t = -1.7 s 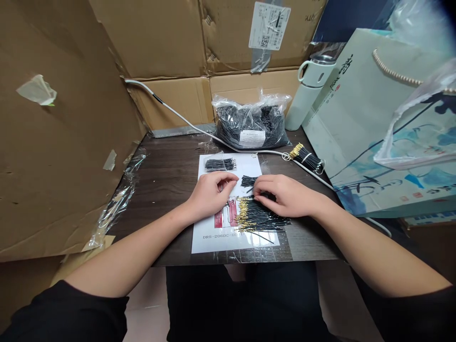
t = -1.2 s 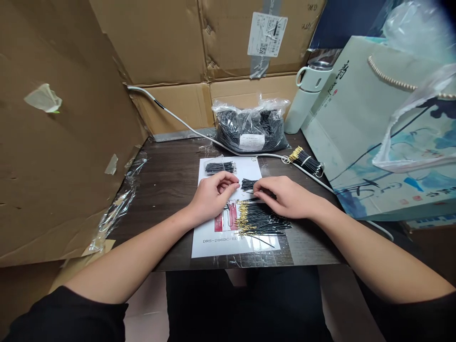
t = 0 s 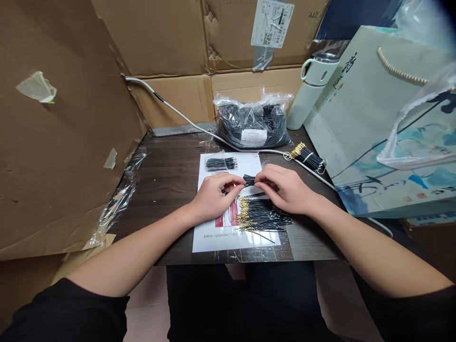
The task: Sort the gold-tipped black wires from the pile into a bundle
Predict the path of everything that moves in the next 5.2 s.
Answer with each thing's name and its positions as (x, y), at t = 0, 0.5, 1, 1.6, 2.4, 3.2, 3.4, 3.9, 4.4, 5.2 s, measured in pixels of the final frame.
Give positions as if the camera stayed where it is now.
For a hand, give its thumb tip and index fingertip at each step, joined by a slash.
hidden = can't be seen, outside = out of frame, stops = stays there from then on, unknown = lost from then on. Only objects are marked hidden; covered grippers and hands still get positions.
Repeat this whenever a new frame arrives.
left hand: (243, 187)/(245, 186) (244, 188)/(246, 188) (244, 189)/(246, 187) (244, 190)/(247, 188) (244, 190)/(248, 189) (245, 190)/(247, 190) (245, 190)/(246, 190) (241, 192)/(241, 185) (227, 194)/(224, 193) (228, 195)/(225, 197)
right hand: (261, 185)/(258, 187) (258, 186)/(256, 188) (257, 186)/(256, 189) (257, 186)/(256, 188) (256, 187)/(255, 190) (257, 186)/(255, 189) (258, 186)/(255, 189) (258, 183)/(256, 185) (260, 180)/(257, 180) (256, 196)/(257, 198)

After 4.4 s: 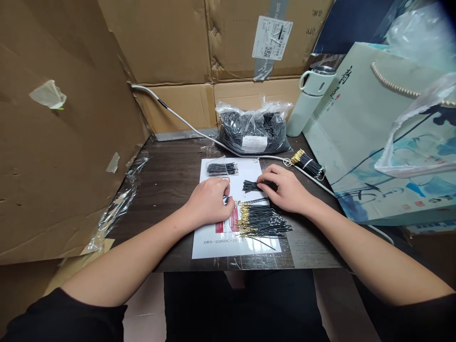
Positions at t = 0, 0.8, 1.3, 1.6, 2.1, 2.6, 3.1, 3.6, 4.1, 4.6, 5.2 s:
gold-tipped black wire: (254, 199) (254, 202) (253, 201) (252, 200) (254, 199) (255, 187) (252, 191) stops
left hand: (228, 199)/(225, 198) (229, 200)/(226, 202) (229, 199)/(226, 202) (234, 192)/(234, 195) (242, 187)/(243, 183) (243, 188)/(245, 184) stops
right hand: (261, 185)/(258, 185) (257, 202)/(258, 204) (257, 201)/(261, 204) (255, 202)/(256, 203) (259, 201)/(260, 203) (262, 188)/(261, 190) (260, 193)/(258, 193) stops

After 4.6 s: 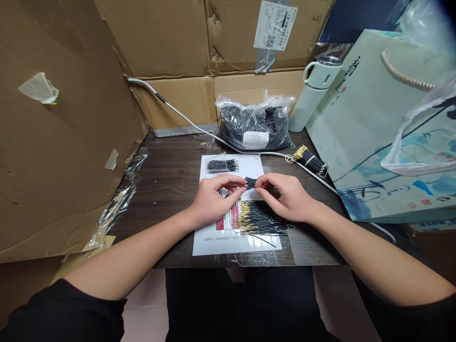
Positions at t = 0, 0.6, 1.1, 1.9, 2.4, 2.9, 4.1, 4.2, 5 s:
left hand: (245, 189)/(247, 184) (244, 188)/(247, 184) (245, 191)/(246, 183) (233, 186)/(239, 184) (226, 195)/(226, 197) (233, 193)/(233, 194) (228, 201)/(223, 201) (228, 198)/(225, 200) (241, 193)/(242, 193)
right hand: (260, 190)/(258, 191) (260, 191)/(259, 192) (258, 190)/(257, 192) (260, 192)/(259, 193) (258, 198)/(256, 200) (259, 194)/(258, 196) (258, 196)/(257, 198) (258, 195)/(258, 196) (260, 189)/(257, 191)

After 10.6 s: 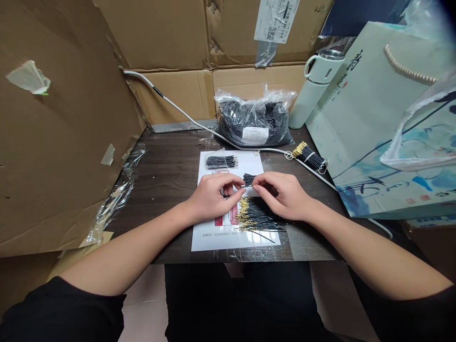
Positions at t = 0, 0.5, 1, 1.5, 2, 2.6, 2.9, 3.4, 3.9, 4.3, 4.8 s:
gold-tipped black wire: hidden hidden hidden (251, 199) (251, 186) stops
left hand: (243, 191)/(244, 187) (230, 190)/(226, 190) (227, 190)/(227, 191) (235, 188)/(235, 190) (244, 189)/(247, 183) (245, 191)/(249, 186) (245, 192)/(249, 189) (243, 190)/(247, 190) (244, 188)/(246, 189) (246, 190)/(247, 188) (240, 187)/(245, 185)
right hand: (257, 188)/(256, 190) (260, 178)/(258, 179) (259, 182)/(259, 182) (255, 198)/(258, 202) (257, 187)/(257, 191) (256, 188)/(256, 191) (256, 192)/(255, 192) (254, 190)/(250, 191) (256, 188)/(255, 190) stops

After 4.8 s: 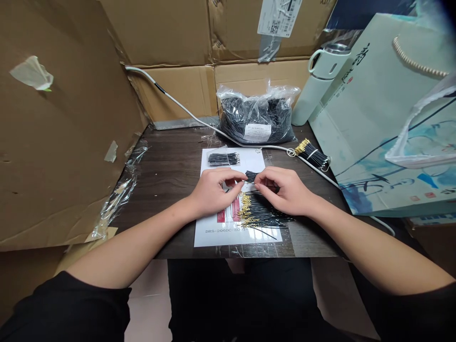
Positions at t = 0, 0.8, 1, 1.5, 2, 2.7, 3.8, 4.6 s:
left hand: (242, 184)/(247, 182) (228, 200)/(233, 201) (230, 199)/(232, 202) (239, 193)/(238, 193) (246, 182)/(242, 182) (249, 186)/(247, 184) (229, 186)/(236, 186) (223, 199)/(223, 200)

